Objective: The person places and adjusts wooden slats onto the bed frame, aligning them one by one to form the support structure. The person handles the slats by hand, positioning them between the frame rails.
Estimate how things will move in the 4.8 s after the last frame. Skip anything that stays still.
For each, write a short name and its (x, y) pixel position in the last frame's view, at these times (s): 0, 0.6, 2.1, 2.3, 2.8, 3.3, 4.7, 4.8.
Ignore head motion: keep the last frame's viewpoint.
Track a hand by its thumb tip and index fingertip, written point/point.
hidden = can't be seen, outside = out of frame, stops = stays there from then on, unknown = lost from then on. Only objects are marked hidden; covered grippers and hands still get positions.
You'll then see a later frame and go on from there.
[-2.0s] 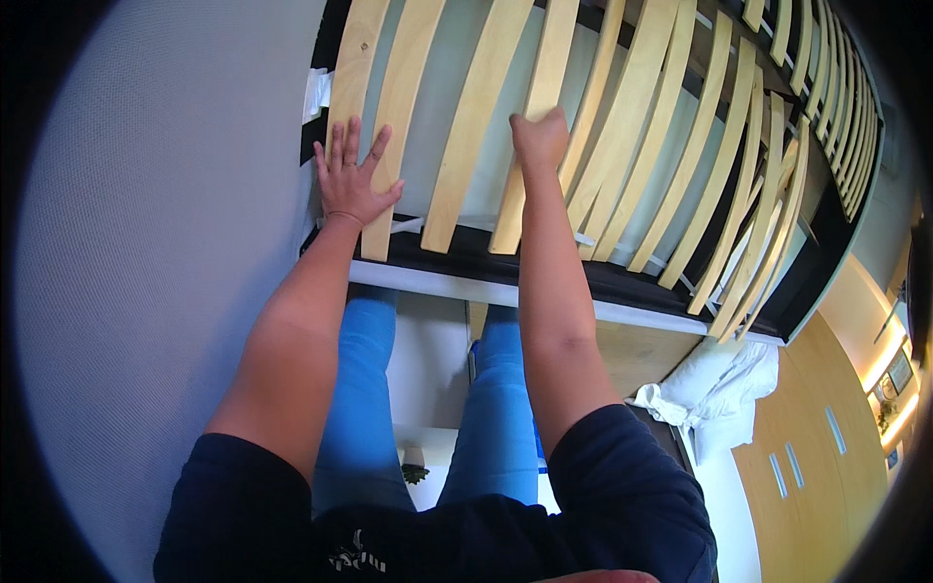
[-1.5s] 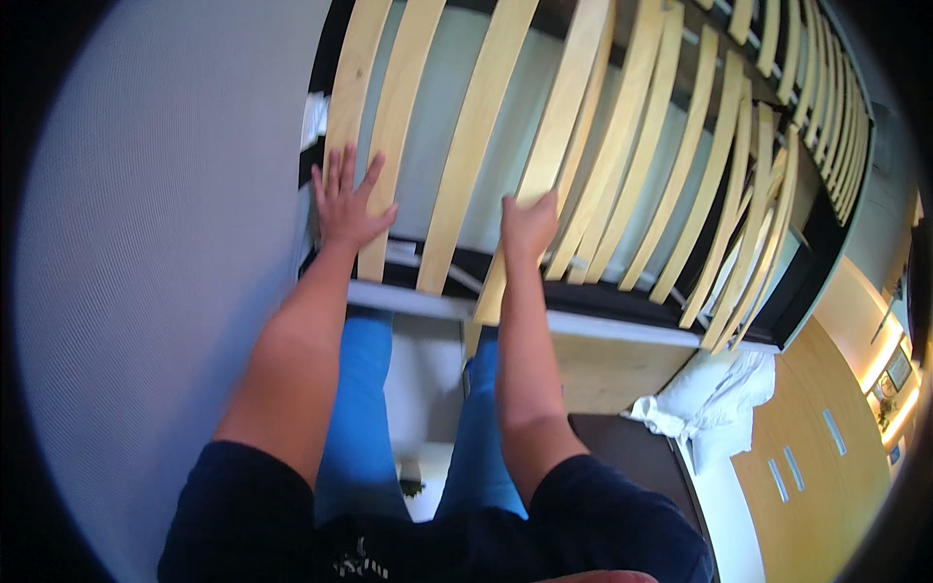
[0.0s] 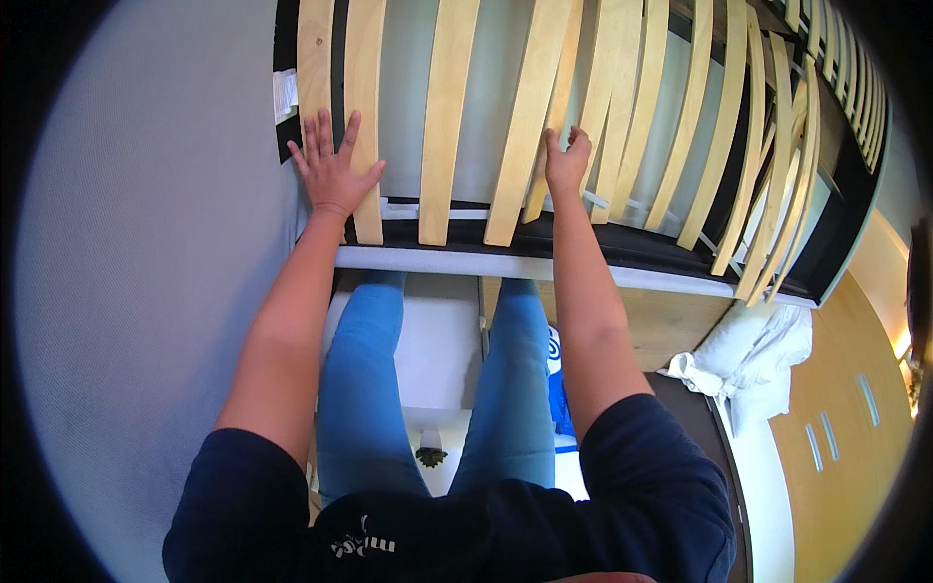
light wooden bed slat: (563, 80) (590, 50) (618, 81) (610, 108) (629, 51) stops
light wooden bed slat: (604, 80) (604, 80) (604, 80) (604, 80) (617, 81) (649, 75) (641, 122) (648, 110)
left hand: (381, 164)/(358, 114) (378, 168)/(354, 115) (375, 164)/(349, 110) (373, 161)/(349, 108) (365, 169)/(343, 116) stops
right hand: (548, 132)/(572, 128) (560, 141)/(593, 127) (552, 147)/(601, 148) (552, 143)/(594, 151) (590, 133)/(616, 130) (611, 154)/(632, 157) (606, 147)/(634, 166) (615, 149)/(636, 163)

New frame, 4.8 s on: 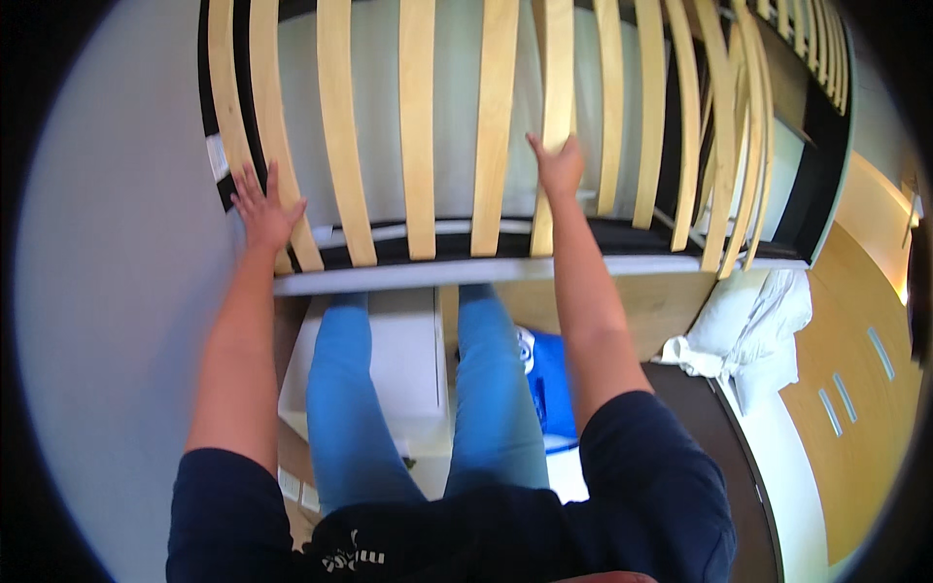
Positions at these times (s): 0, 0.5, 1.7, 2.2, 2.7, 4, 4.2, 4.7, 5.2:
light wooden bed slat: (558, 87) (541, 58) (499, 71) (493, 61) (500, 57) (504, 117) (500, 123) (497, 128) (490, 46)
light wooden bed slat: hidden (573, 85) (631, 69) stops
light wooden bed slat: (611, 85) (611, 85) (613, 71) (640, 56) (671, 65) (618, 140) (621, 148) (612, 161) (607, 64)
left hand: (301, 199)/(272, 160) (292, 191)/(264, 159) (537, 34)/outside (531, 38)/outside (539, 39)/outside (531, 45)/(530, 48) (519, 35)/(508, 30) (521, 31)/(518, 35) (520, 47)/(520, 56)
right hand: (532, 135)/(560, 145) (540, 103)/(557, 92) (549, 94)/(568, 104) (568, 114)/(582, 113) (593, 116)/(605, 116) (558, 99)/(566, 86) (562, 98)/(572, 82) (562, 94)/(570, 86) (530, 95)/(560, 83)

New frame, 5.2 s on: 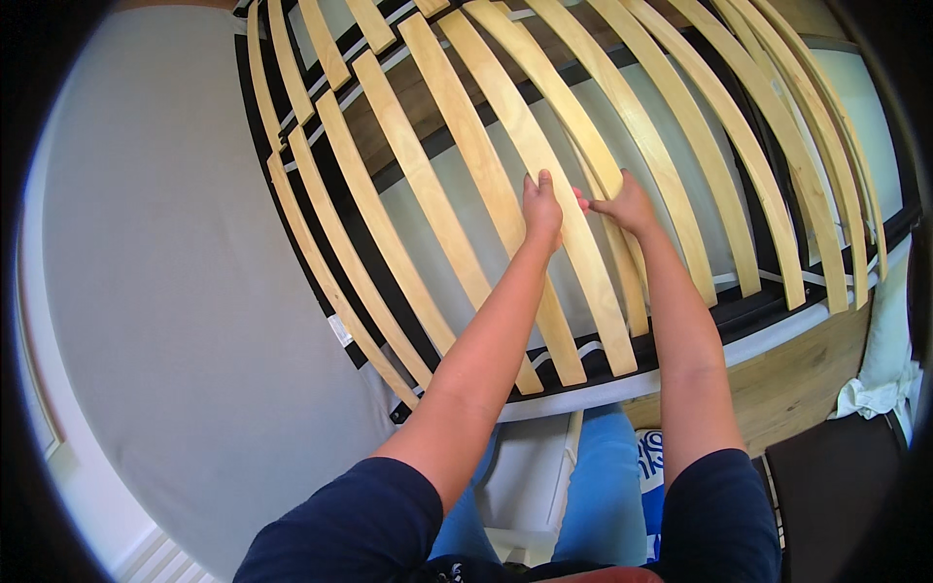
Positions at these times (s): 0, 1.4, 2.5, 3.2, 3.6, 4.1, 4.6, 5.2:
light wooden bed slat: (539, 168) (575, 238) (571, 256) (574, 270) (577, 280) (581, 279) (585, 281) (595, 280)
light wooden bed slat: (601, 197) (601, 197) (619, 234) (626, 242) (620, 250) (620, 253) (633, 254) (623, 263)
light wooden bed slat: (598, 153) (675, 190) (645, 255) stops
left hand: (542, 170)/(552, 174) (582, 255)/(590, 255) (588, 297)/(590, 293) (591, 305)/(596, 302) (592, 321)/(597, 316) (588, 299)/(593, 295) (597, 316)/(600, 314) (569, 301)/(566, 300)
right hand: (591, 204)/(619, 172) (672, 249)/(691, 238) (638, 265)/(655, 279) (625, 290)/(657, 291) (622, 306)/(649, 305) (617, 304)/(643, 302) (629, 313)/(660, 295) (608, 339)/(613, 327)

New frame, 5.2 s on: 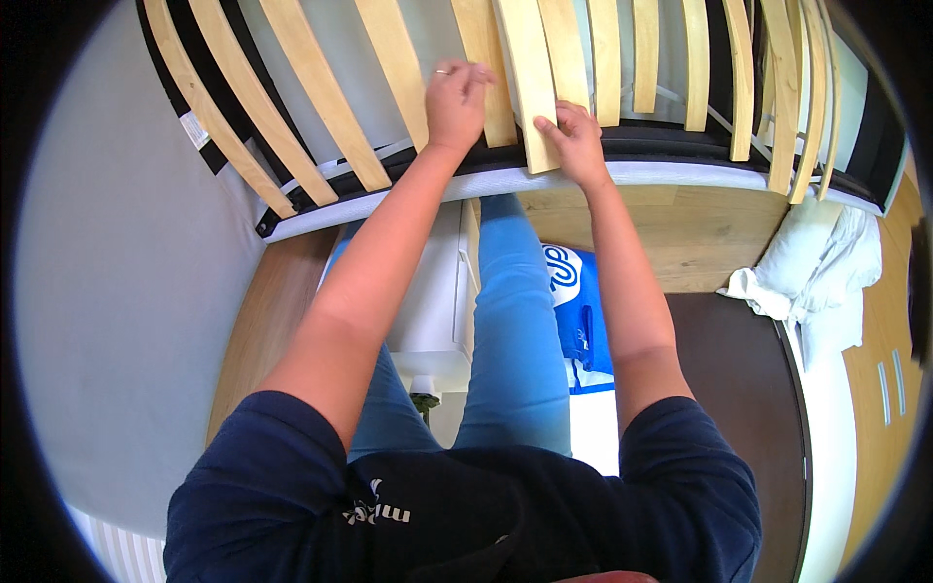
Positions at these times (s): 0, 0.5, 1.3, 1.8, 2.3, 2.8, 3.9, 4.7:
light wooden bed slat: (397, 55) (397, 55) (397, 55) (397, 55) (397, 55) (397, 55) (392, 79) outside
light wooden bed slat: (480, 41) (460, 41) (446, 52) (453, 55) (457, 59) (474, 60) (483, 64) outside
light wooden bed slat: (529, 51) (520, 51) (521, 51) (495, 57) (525, 47) (538, 49) (512, 55) outside
light wooden bed slat: (564, 44) (564, 44) (561, 46) (519, 51) stops
left hand: (490, 70)/(484, 71) (475, 67)/(466, 56) (472, 78)/(460, 63) (476, 78)/(468, 65) (476, 91)/(470, 75) (490, 100)/(484, 83) (407, 97)/(399, 99) (468, 3)/outside
right hand: (531, 122)/(535, 114) (523, 116)/(538, 115) (534, 125)/(542, 93) (516, 120)/(530, 87) (514, 128)/(521, 106) (515, 136)/(546, 91) (481, 147)/(534, 76) (505, 124)/(537, 109)

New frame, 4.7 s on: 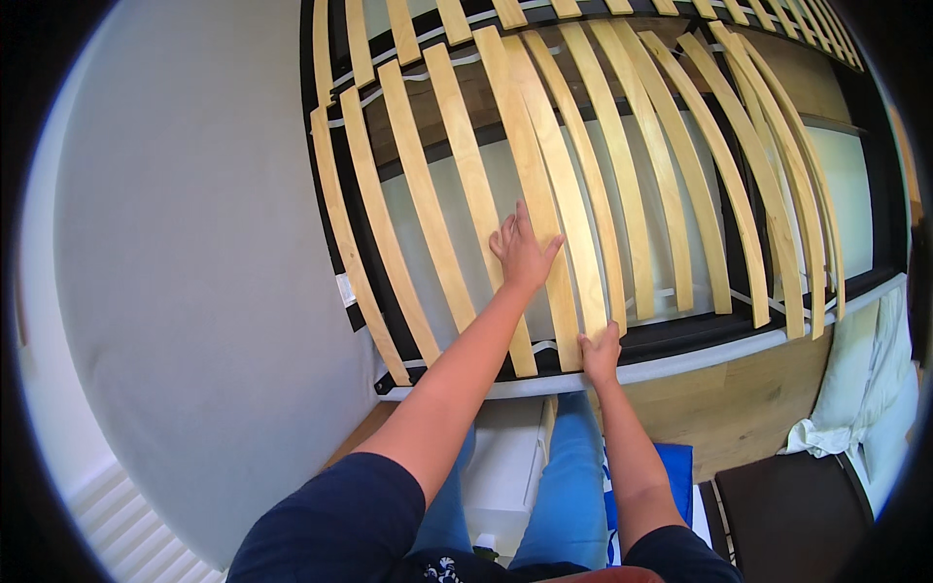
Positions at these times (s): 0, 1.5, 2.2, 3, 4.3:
light wooden bed slat: (532, 178) (529, 181) (539, 228) stops
light wooden bed slat: (563, 178) (595, 189) (596, 224) (577, 178) (577, 178)
light wooden bed slat: (620, 157) (620, 157) (620, 157) (620, 157) (684, 189)
left hand: (556, 243)/(516, 202) (556, 240)/(510, 195) (546, 239)/(501, 194) (539, 305)/(521, 264) (641, 284)/(634, 249)
right hand: (581, 336)/(605, 323) (598, 354)/(611, 349) (587, 335)/(610, 330) (642, 322)/(652, 317) (623, 216)/(640, 207)

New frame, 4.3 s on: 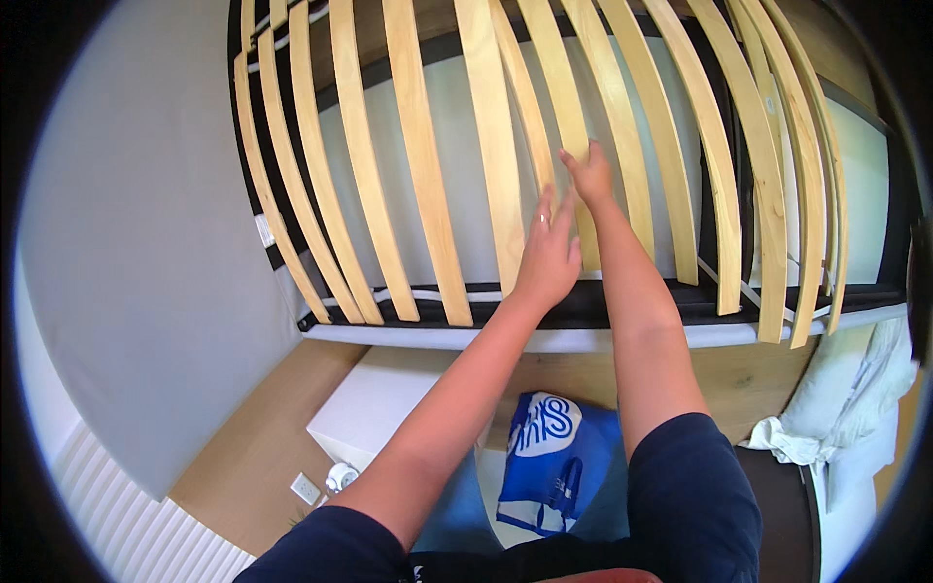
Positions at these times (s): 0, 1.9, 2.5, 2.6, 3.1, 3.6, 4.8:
light wooden bed slat: (529, 114) (555, 174) (552, 114) (554, 114) (566, 106) (570, 106) (565, 138)
light wooden bed slat: (567, 109) (619, 192) (604, 105) (611, 100) (631, 92) (630, 77) (614, 113)
left hand: (567, 236)/(558, 192) (555, 186)/(553, 172) (563, 203)/(563, 170) (565, 204)/(564, 171) (568, 205)/(572, 181) (568, 208)/(578, 194) (567, 186)/(573, 178)
right hand: (568, 151)/(595, 143) (607, 166)/(637, 156) (614, 179)/(641, 175) (621, 179)/(642, 178) (643, 165)/(650, 174) (649, 148)/(646, 153) (630, 148)/(637, 151)

